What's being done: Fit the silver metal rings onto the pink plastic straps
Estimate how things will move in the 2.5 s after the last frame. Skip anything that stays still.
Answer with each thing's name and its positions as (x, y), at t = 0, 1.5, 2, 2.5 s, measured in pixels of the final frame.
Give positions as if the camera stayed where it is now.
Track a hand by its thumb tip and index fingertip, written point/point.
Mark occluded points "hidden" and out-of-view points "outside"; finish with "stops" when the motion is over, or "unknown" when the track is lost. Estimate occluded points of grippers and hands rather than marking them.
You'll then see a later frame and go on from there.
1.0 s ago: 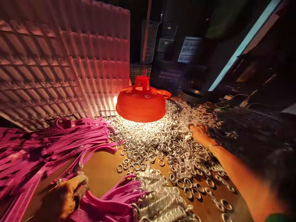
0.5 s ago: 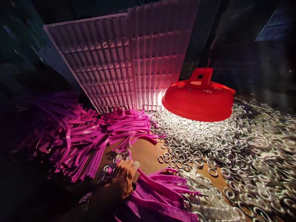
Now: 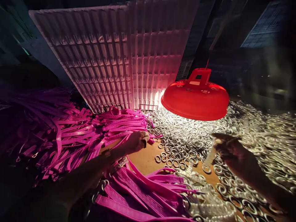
pink plastic strap: hidden (155, 145) (150, 139) (150, 140)
clear ribbed strip with silver ring: (211, 155) (189, 142) (194, 139) (200, 136)
left hand: (144, 142)/(146, 144) (171, 151)/(164, 152) (170, 146)/(167, 148) (174, 150)/(172, 156)
right hand: (211, 146)/(209, 139) (186, 139)/(183, 139) (186, 128)/(181, 127) (196, 138)/(194, 136)

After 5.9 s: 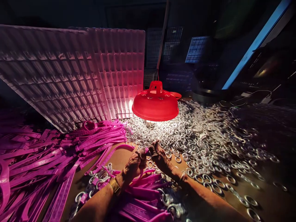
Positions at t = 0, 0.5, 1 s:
pink plastic strap: (129, 148) (130, 148) (130, 167)
right hand: (146, 150)/(144, 149) (149, 146)/(150, 151) (149, 159)/(148, 153)

